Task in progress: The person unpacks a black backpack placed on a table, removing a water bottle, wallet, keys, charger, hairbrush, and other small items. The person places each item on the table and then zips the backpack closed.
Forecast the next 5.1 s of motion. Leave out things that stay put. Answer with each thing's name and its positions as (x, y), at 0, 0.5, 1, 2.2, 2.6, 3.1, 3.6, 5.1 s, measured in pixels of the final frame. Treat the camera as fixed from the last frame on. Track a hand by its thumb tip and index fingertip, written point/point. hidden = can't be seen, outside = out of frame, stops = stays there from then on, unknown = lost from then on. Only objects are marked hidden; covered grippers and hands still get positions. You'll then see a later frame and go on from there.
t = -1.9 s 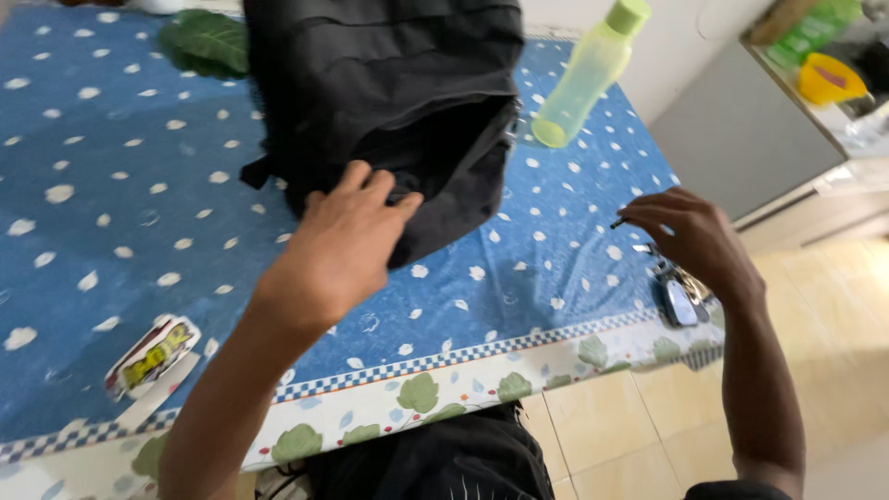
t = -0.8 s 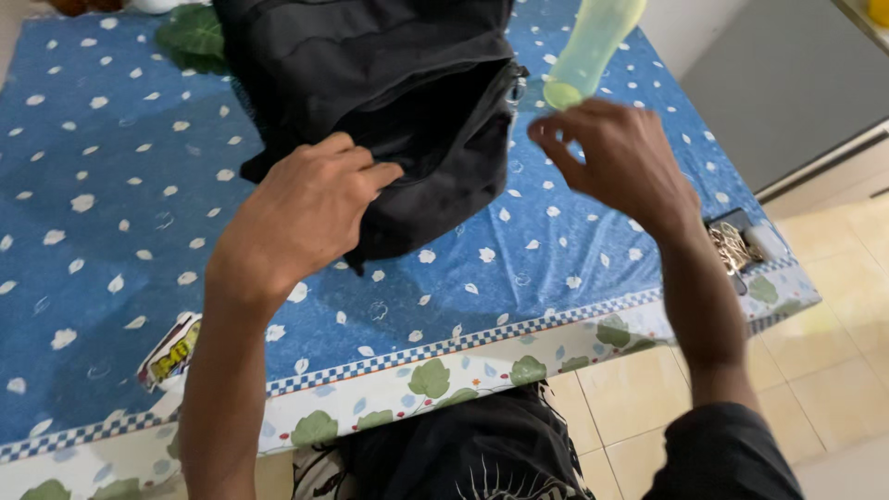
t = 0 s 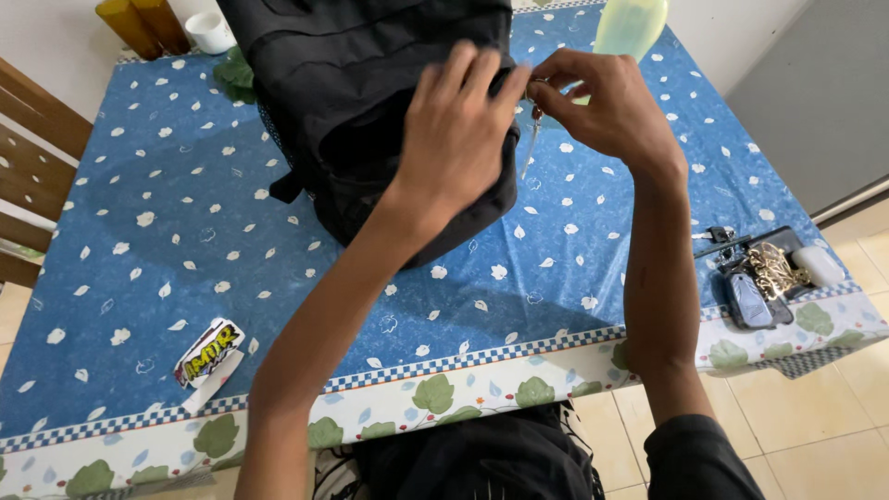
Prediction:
black backpack: (382, 111) (387, 111) (384, 111) (365, 123) (361, 135) (363, 149) (364, 140) (402, 132)
left hand: (498, 107)/(519, 67) (508, 61)/(521, 53) (499, 40)/(503, 44) (275, 132)/(287, 132) (287, 140)/(302, 145) (300, 139)/(311, 145) (352, 159)/(279, 87) (347, 146)/(327, 144)
right hand: (535, 88)/(534, 81) (532, 81)/(532, 53) (519, 79)/(531, 69) (350, 111)/(346, 102) (354, 89)/(350, 85) (376, 87)/(372, 92) (363, 102)/(366, 100) (367, 239)/(352, 232)

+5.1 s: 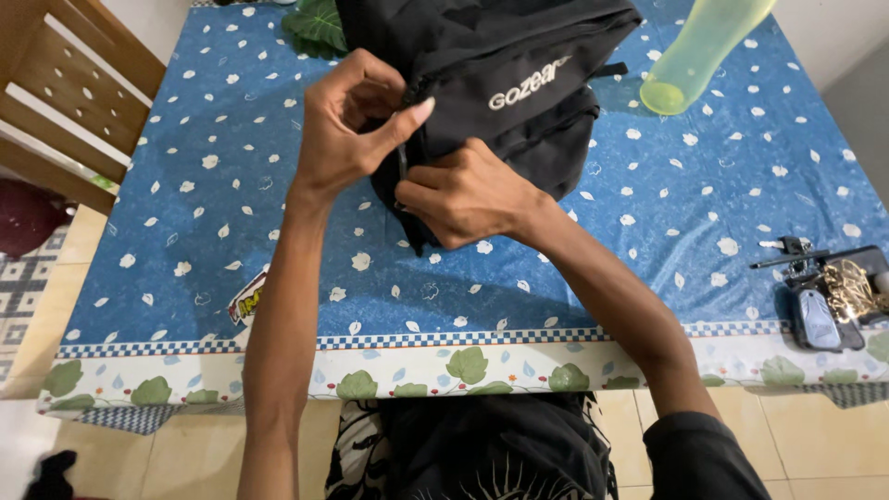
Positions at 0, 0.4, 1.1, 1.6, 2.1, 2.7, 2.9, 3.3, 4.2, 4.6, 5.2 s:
black backpack: (479, 97) (465, 104) (481, 101) (476, 98) (482, 109) (478, 114) (473, 118) (474, 125) (471, 124) (465, 122) (457, 130)
coiled white cable: hidden hidden hidden hidden hidden hidden (470, 214) (470, 214) (472, 205) (496, 188) (497, 324)
left hand: (423, 107)/(404, 104) (439, 128)/(418, 124) (451, 238)/(438, 229) (450, 244)/(447, 232) (445, 255)/(441, 258) (468, 264)/(463, 242) (455, 268)/(474, 252) (453, 284)/(474, 270) (464, 272)/(472, 251) (459, 276)/(464, 248) (460, 268)/(460, 246)
right hand: (428, 205)/(415, 196) (452, 216)/(456, 205) (458, 215)/(465, 204) (464, 192)/(477, 185) (610, 113)/(615, 119) (606, 122)/(608, 142) (618, 108)/(629, 113) (497, 217)/(488, 211) (496, 208)/(496, 188) (526, 182)/(525, 165) (504, 308)/(499, 294)

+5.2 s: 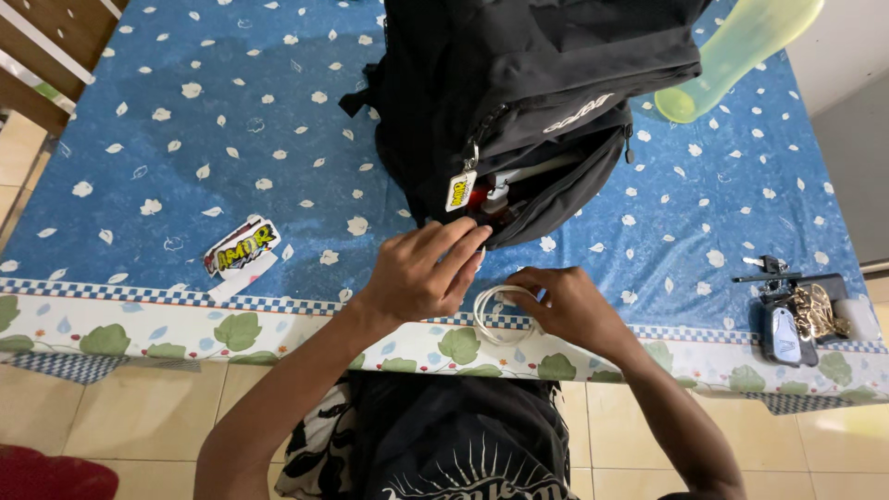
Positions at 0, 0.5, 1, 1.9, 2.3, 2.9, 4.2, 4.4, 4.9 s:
black backpack: (514, 104) (513, 103) (513, 100) (507, 122) (507, 122) (507, 122) (496, 134) stops
coiled white cable: (503, 314) (504, 320) (504, 320) (504, 320) (518, 313) (519, 321) (532, 273) (545, 295) (536, 322)
white charger plug: (496, 196) (496, 196) (503, 234) (515, 305) (488, 300) (470, 297) (493, 297) stops
left hand: (478, 252)/(483, 229) (476, 252)/(484, 235) (475, 251)/(482, 236) (513, 340)/(520, 289) (501, 338)/(493, 284) (497, 320)/(474, 274) (508, 352)/(510, 283) stops
right hand: (508, 298)/(503, 283) (547, 210)/(527, 191) (515, 187)/(517, 191) (544, 300)/(534, 286) (523, 307)/(528, 282) (532, 319)/(532, 301) (552, 319)/(552, 306) (563, 309)/(560, 294) (553, 304)/(547, 291)

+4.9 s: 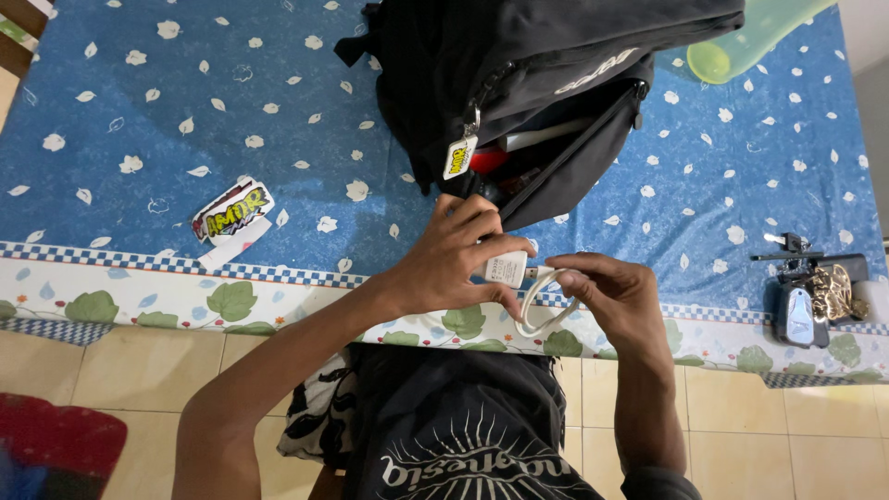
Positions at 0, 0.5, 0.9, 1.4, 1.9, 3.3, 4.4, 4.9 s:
black backpack: (521, 90) (526, 86) (524, 81) (562, 46) (532, 25) (550, 31) (546, 19) (552, 8)
coiled white cable: (547, 301) (532, 293) (524, 289) (574, 297) (858, 171) (870, 157) stops
white charger plug: (506, 268) (509, 261) (503, 256) (545, 274) (849, 130) (844, 118) stops
orange and brown bottle: hidden hidden hidden hidden hidden hidden (554, 164) (808, 85)
left hand: (513, 327)/(527, 252) (520, 287)/(527, 229) (521, 288)/(519, 230) (515, 281)/(513, 217) (505, 237)/(507, 199) (501, 256)/(517, 252) (495, 257)/(514, 240) (496, 243)/(515, 234)
right hand: (563, 279)/(557, 264) (550, 279)/(546, 260) (538, 266)/(532, 254) (570, 294)/(566, 269) (837, 161)/(845, 148) (552, 180)/(530, 172) (612, 164)/(528, 135) (814, 97)/(830, 56)

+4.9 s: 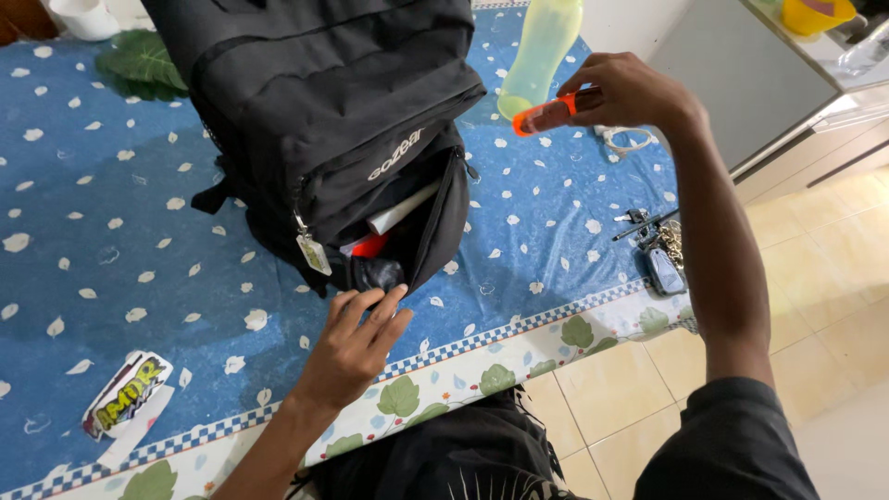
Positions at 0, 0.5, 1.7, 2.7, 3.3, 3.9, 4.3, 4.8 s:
orange and brown bottle: (558, 111) (568, 95) (538, 105) stops
white tube: (403, 208) (403, 208) (381, 216) (360, 236) (545, 85) (543, 101) (528, 104) (528, 104)
left hand: (389, 323)/(400, 309) (390, 318)/(401, 307) (394, 330)/(397, 319) (392, 329)/(396, 316) (391, 322)/(400, 308) (390, 320)/(400, 308) (389, 322)/(399, 307) (391, 337)/(397, 327)
right hand: (569, 116)/(563, 88) (565, 90)/(591, 53) (419, 217)/(410, 207) (398, 234)/(374, 201) (568, 72)/(576, 30) (556, 91)/(551, 63) (568, 76)/(574, 48) (408, 228)/(387, 223)

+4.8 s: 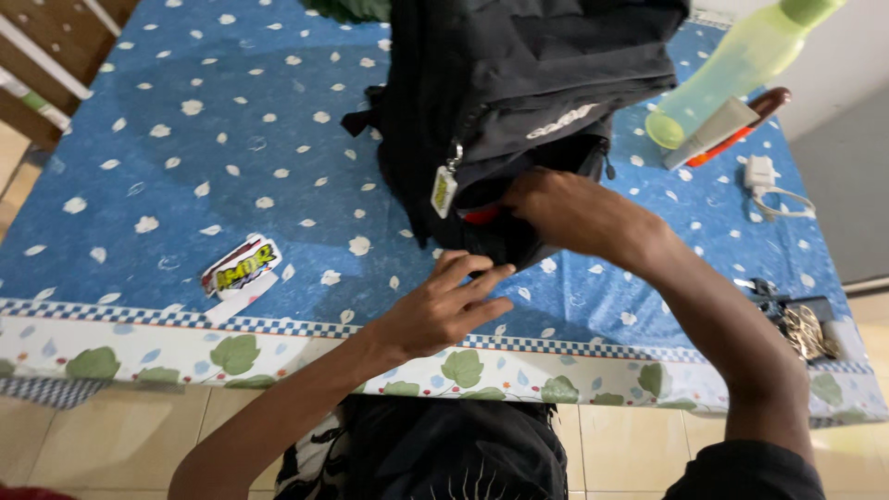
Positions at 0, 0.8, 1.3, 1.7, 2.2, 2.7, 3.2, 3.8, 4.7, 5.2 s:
black backpack: (514, 111) (522, 116) (516, 118) (519, 98) (507, 94) (509, 95) (515, 99) (513, 117) (521, 111) (508, 108)
dark red perfume bottle with gold cap: hidden (523, 212) (521, 203) (546, 197) (678, 103) (643, 96) (646, 96) (668, 76) stops
red comb: (481, 214) (481, 214) (481, 214) (481, 214) (481, 214) (481, 214) (481, 214) (481, 214) (500, 205) (782, 105)
right hand: (541, 213)/(521, 201) (541, 231)/(513, 199) (519, 231)/(503, 182) (551, 227)/(535, 164) (672, 112)/(714, 55) (631, 87)/(667, 68) (639, 96)/(684, 68) (569, 198)/(550, 183) (525, 199)/(522, 195) (769, 115)/(783, 97)

